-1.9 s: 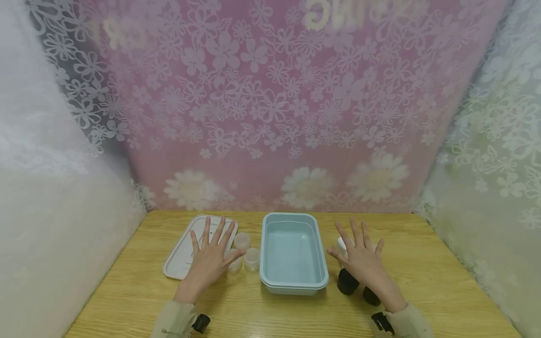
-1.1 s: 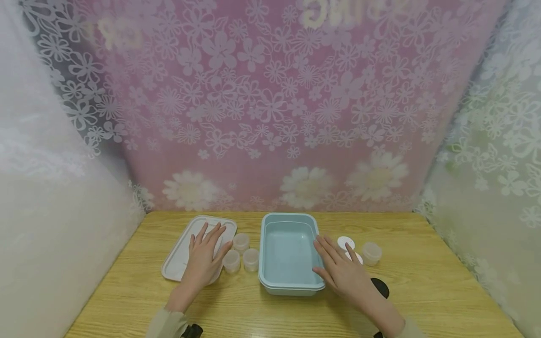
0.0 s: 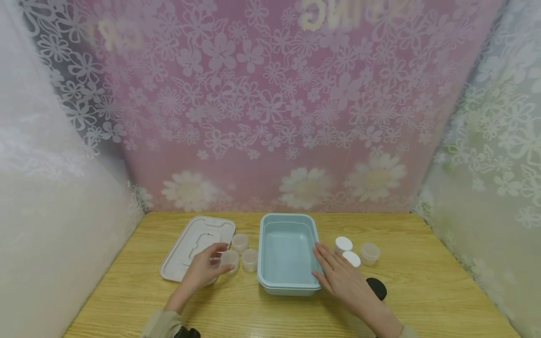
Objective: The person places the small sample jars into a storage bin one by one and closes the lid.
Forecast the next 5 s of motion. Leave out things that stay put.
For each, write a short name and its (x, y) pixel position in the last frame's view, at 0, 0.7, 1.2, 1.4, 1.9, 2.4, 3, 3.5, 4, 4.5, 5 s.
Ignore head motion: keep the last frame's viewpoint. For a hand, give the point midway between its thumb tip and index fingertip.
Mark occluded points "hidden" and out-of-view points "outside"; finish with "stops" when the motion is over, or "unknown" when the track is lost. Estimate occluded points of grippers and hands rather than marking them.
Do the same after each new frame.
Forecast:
small clear plastic jar: (230, 261) (228, 258) (230, 249) (234, 246) (250, 239) (278, 243) (297, 254) (304, 272) (305, 277) stops
left hand: (238, 254) (237, 254) (238, 245) (243, 242) (259, 237) (287, 241) (306, 254) (312, 273) (316, 275) (313, 257) (291, 236)

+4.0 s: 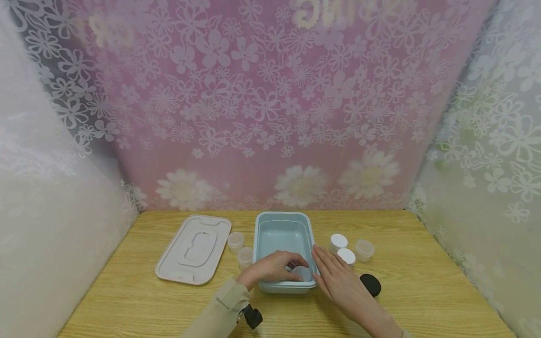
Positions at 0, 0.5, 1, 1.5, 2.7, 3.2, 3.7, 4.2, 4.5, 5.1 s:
small clear plastic jar: (236, 241) (236, 241) (236, 241) (236, 241) (235, 241) (235, 230) (244, 226) (267, 228) (280, 233) (297, 246)
left hand: (311, 272) (308, 255) (287, 234) (253, 223) (243, 237) (244, 227) (253, 223) (276, 226) (290, 231) (306, 244)

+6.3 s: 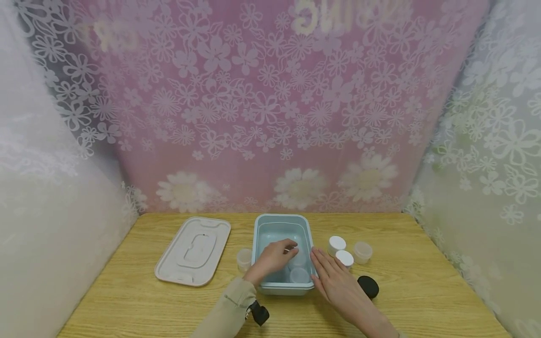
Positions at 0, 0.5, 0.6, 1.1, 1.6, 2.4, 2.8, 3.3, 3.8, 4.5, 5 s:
small clear plastic jar: (244, 259) (244, 259) (244, 259) (244, 259) (244, 258) (239, 248) (242, 239) (248, 230) (264, 226) (284, 234) (284, 240)
left hand: (304, 247) (291, 231) (286, 229) (253, 228) (251, 250) (249, 244) (251, 235) (256, 228) (273, 223) (293, 232) (291, 237)

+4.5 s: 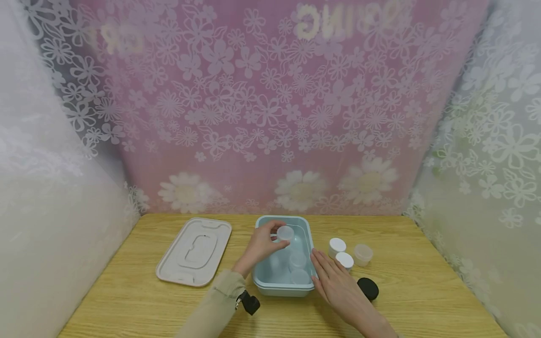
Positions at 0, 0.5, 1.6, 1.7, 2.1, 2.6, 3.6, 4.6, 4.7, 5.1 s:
small clear plastic jar: (285, 235) (285, 241) (288, 244) (291, 244) (296, 244) stops
left hand: (293, 233) (292, 239) (290, 238) (293, 239) (298, 239) (292, 230) (261, 240) (265, 246) stops
right hand: (316, 266) (316, 266) (316, 266) (316, 266) (317, 266) (316, 266) (316, 266) (320, 262) (327, 259) (362, 253)

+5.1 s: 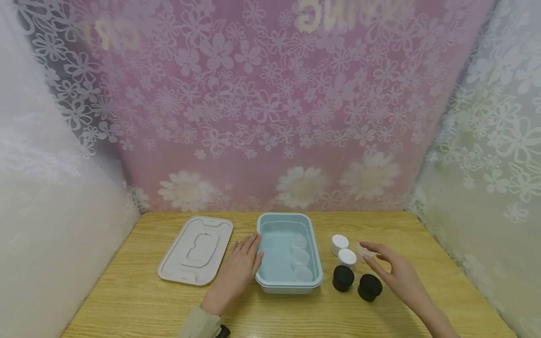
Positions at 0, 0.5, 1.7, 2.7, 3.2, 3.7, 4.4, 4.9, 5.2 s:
small black jar: (369, 287) (369, 287) (371, 255) (318, 225) (302, 222) (298, 224) (297, 227) stops
right hand: (365, 250) (376, 271) (375, 248) (323, 219) (306, 216) (300, 220) (299, 225) (300, 227) (300, 230)

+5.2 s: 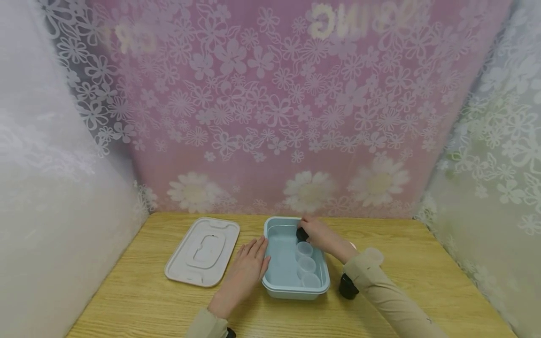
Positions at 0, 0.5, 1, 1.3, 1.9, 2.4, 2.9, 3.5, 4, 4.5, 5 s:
small black jar: (348, 287) (348, 287) (348, 287) (348, 287) (348, 287) (348, 286) (344, 288) (348, 268) (330, 248) (298, 252) (280, 264)
right hand: (308, 234) (308, 236) (318, 224) (334, 227) (356, 257) (356, 275) (349, 283) (353, 262) (336, 244) (302, 249) (286, 262)

